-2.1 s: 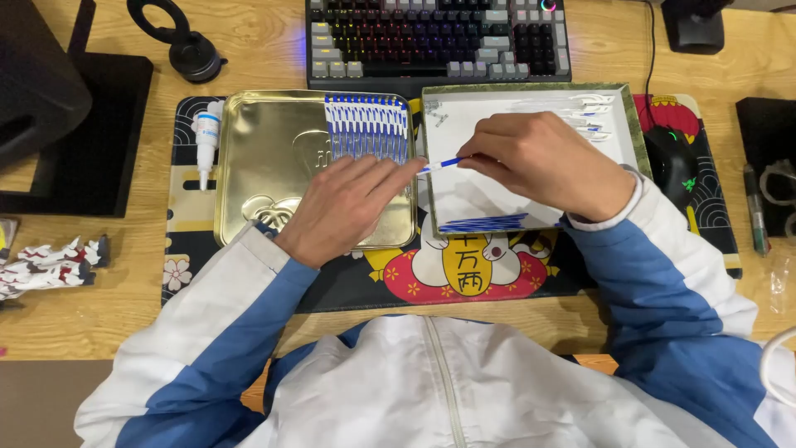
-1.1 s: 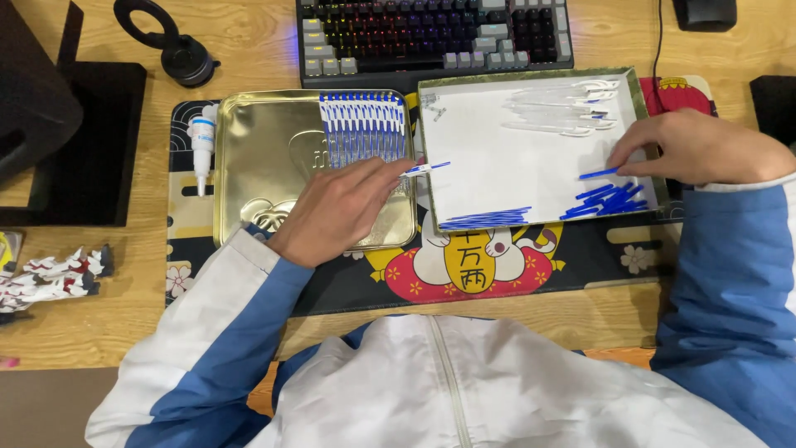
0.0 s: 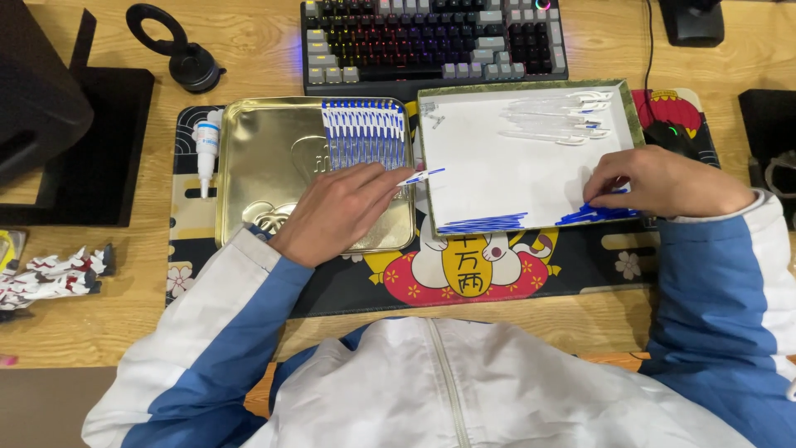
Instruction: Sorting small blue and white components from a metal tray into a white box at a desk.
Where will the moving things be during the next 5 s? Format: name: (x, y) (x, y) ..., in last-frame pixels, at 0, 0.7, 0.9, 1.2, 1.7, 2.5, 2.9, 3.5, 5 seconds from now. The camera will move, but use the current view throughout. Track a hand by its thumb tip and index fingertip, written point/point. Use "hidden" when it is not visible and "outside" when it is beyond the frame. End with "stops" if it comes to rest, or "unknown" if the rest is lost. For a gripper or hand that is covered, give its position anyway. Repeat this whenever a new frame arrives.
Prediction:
clear pen barrel with white clip: (414, 178) (415, 177) (427, 181) (460, 176) (433, 138) (416, 113) (418, 114) (418, 117) (523, 100)
thin blue ink refill: (432, 173) (432, 172) (445, 176) (467, 174) (461, 144) (472, 197) (483, 222) hidden hidden
left hand: (391, 191)/(416, 166) (392, 191)/(417, 169) (396, 188)/(421, 173) (426, 182)/(457, 173) (399, 144)/(427, 139) (379, 122)/(408, 113) (382, 123)/(408, 115) (370, 132)/(403, 113) (416, 133)/(444, 125)
right hand: (595, 207)/(588, 203) (595, 189)/(593, 181) (539, 186)/(534, 160) (469, 183)/(459, 167) (480, 152)/(476, 146) (473, 206)/(461, 190) (471, 233)/(458, 230) (451, 183)/(437, 157) (545, 106)/(543, 92)

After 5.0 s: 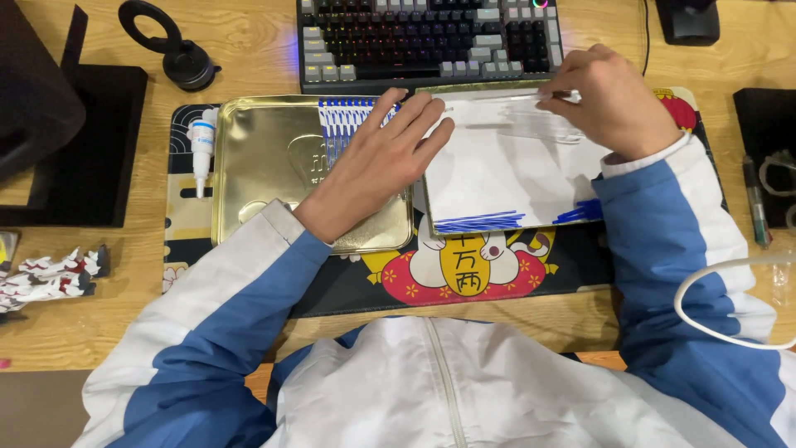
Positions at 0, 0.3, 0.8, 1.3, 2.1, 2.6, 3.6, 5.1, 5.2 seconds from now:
clear pen barrel with white clip: (520, 97) (547, 95) (555, 97) (555, 99) (537, 102) (537, 102) hidden hidden hidden
left hand: (413, 130)/(441, 122) (410, 134)/(433, 130) (406, 134)/(432, 129) (407, 135)/(430, 131) (409, 138)/(427, 134) (410, 142)/(418, 147) (312, 145)/(316, 121) (324, 152)/(312, 131) (322, 152)/(312, 130)
right hand: (542, 104)/(540, 89) (567, 102)/(570, 88) (572, 101)/(577, 89) (575, 107)/(580, 94) (551, 137)/(548, 139) (547, 140)/(547, 139) (457, 176)/(466, 178) stops

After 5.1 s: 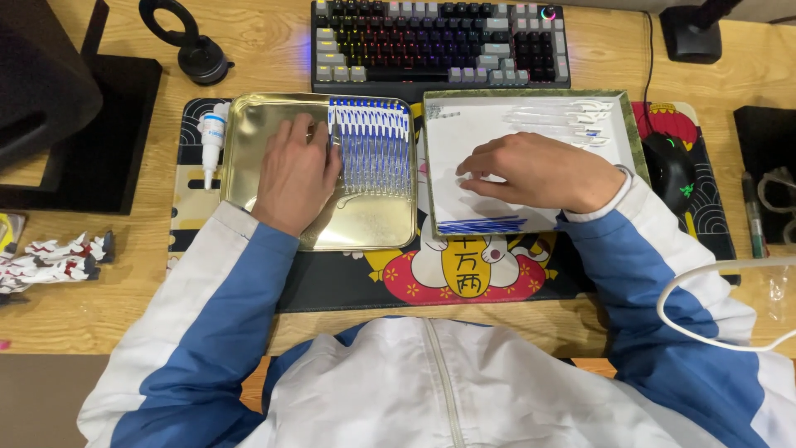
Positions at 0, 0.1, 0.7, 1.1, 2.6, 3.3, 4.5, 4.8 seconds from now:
clear pen barrel with white clip: (333, 139) (332, 140) (306, 122) (290, 115) (402, 149) (411, 161) stops
short blue pen plunger: hidden hidden hidden hidden (415, 129) (442, 150) (497, 151) (479, 177)
left hand: (334, 151)/(323, 130) (332, 152)/(323, 129) (297, 150)/(295, 125) (286, 146)/(284, 128) (387, 182)/(403, 136) (384, 177)/(411, 148) (359, 185)/(391, 149) (363, 182)/(391, 151)
right hand: (463, 184)/(474, 186) (462, 184)/(474, 186) (462, 186)/(469, 186) (462, 184)/(465, 184) (392, 215)/(395, 213) (440, 154)/(434, 147) (519, 150)/(516, 147) (499, 175)/(497, 175)

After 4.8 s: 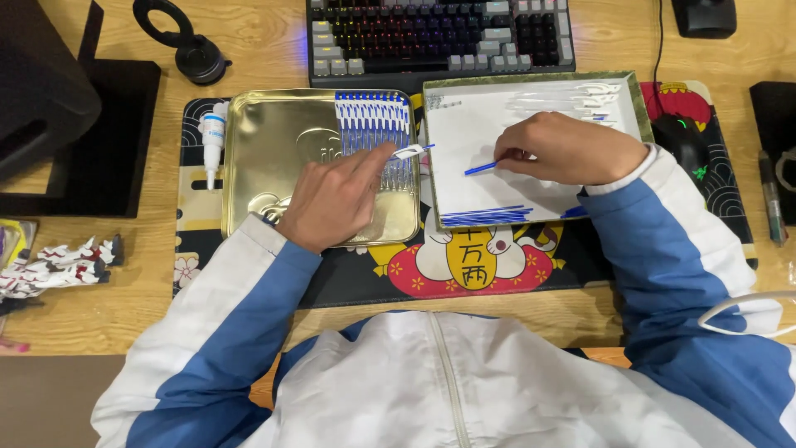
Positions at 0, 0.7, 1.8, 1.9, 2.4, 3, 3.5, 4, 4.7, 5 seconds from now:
clear pen barrel with white clip: (403, 153) (408, 155) (436, 152) (433, 147) (414, 119) (418, 113) (435, 99) (430, 97) (490, 123) (524, 93)
short blue pen plunger: (481, 168) (572, 180) hidden hidden hidden hidden hidden hidden hidden hidden
thin blue ink refill: (428, 147) (430, 150) (458, 153) (459, 146) (458, 125) (472, 175) (472, 202) (470, 215) hidden hidden
left hand: (362, 178)/(389, 145) (368, 177)/(395, 146) (393, 156)/(431, 145) (391, 150)/(428, 140) (372, 133)/(407, 117) (380, 129)/(406, 100) (391, 116)/(422, 89) (391, 111)/(419, 84) (438, 149)/(484, 121) (488, 220)/(468, 217)
right hand: (501, 165)/(499, 165) (593, 188)/(586, 174) (476, 161)/(464, 152) (480, 156)/(472, 150) (498, 140)/(491, 135) (484, 185)/(475, 164) (465, 211)/(447, 201) (466, 223)/(452, 216) (498, 128)/(502, 119) (554, 96)/(552, 85)

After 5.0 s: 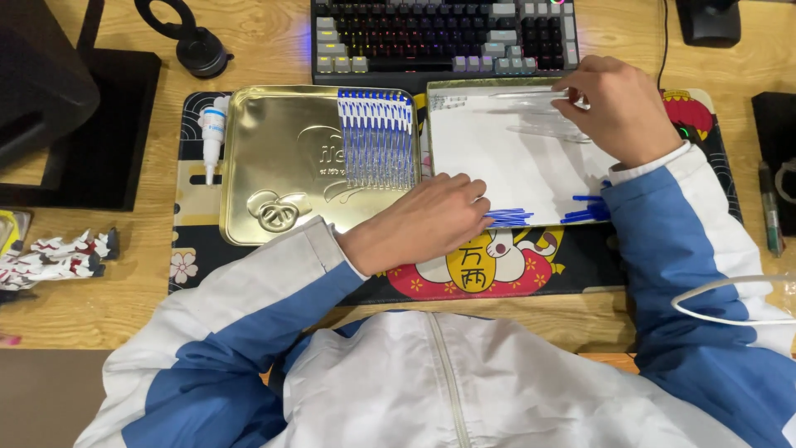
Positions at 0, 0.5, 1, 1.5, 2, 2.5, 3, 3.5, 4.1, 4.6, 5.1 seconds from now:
clear pen barrel with white clip: (343, 133) (343, 133) (343, 133) (343, 133) (341, 132) (337, 123) (327, 125) (355, 129) (402, 138) (408, 142) (408, 143)
short blue pen plunger: hidden hidden hidden hidden hidden hidden (332, 94) (372, 103) (427, 115) stops
left hand: (490, 223)/(469, 219) (482, 221)/(457, 226) (368, 139)/(377, 118) (338, 139)/(343, 125) (338, 143)/(345, 116) (339, 141)/(337, 123) (329, 142)/(321, 133) (354, 140)/(359, 120) (397, 153)/(405, 134) (401, 165)/(411, 132) (401, 165)/(411, 134)
right hand: (559, 100)/(557, 89) (557, 103)/(561, 92) (507, 93)/(512, 56) (510, 95)/(520, 62) (513, 95)/(521, 62) (514, 92)/(525, 58) (507, 92)/(509, 63) (431, 181)/(416, 154) (411, 200)/(400, 193) (409, 210)/(411, 208) (405, 205)/(413, 204)

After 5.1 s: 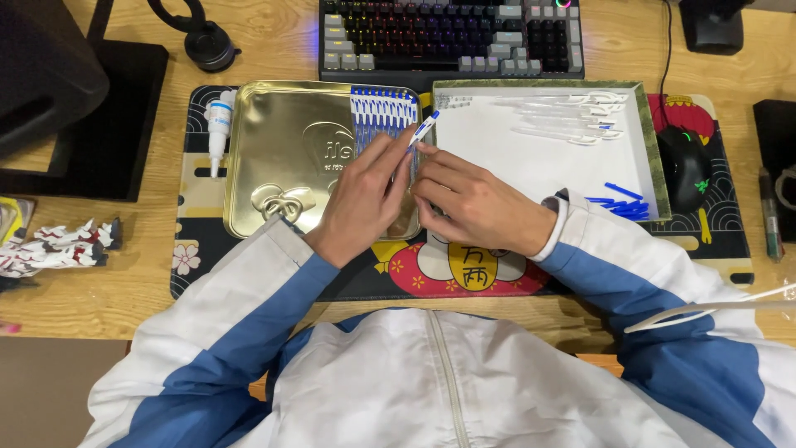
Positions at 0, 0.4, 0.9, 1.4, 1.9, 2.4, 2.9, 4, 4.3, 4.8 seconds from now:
clear pen barrel with white clip: (415, 137) (417, 139) (435, 156) (433, 165) (435, 164) (439, 167) (460, 166) (443, 101) (438, 96) (432, 88)
short blue pen plunger: (435, 115) (434, 120) (460, 151) (499, 154) (595, 171) (589, 186) hidden hidden hidden hidden
thin blue ink refill: hidden hidden hidden (460, 160) (468, 157) (470, 162) (486, 164) (492, 111) (499, 106) (486, 207)
left hand: (408, 160)/(419, 129) (406, 164)/(419, 132) (404, 169)/(435, 146) (396, 181)/(428, 155) (398, 181)/(431, 154) (405, 182)/(434, 159) (413, 173)/(454, 152) (388, 116)/(431, 88) (384, 112)/(426, 84) (375, 107)/(418, 76)
right hand: (411, 199)/(419, 199) (420, 196)/(420, 204) (463, 153)/(456, 154) (522, 160)/(522, 152) (617, 175)/(615, 171) (588, 194)/(591, 187) (500, 181)/(491, 146) (523, 123)/(533, 133) (524, 119)/(538, 132) (517, 215)/(508, 207)

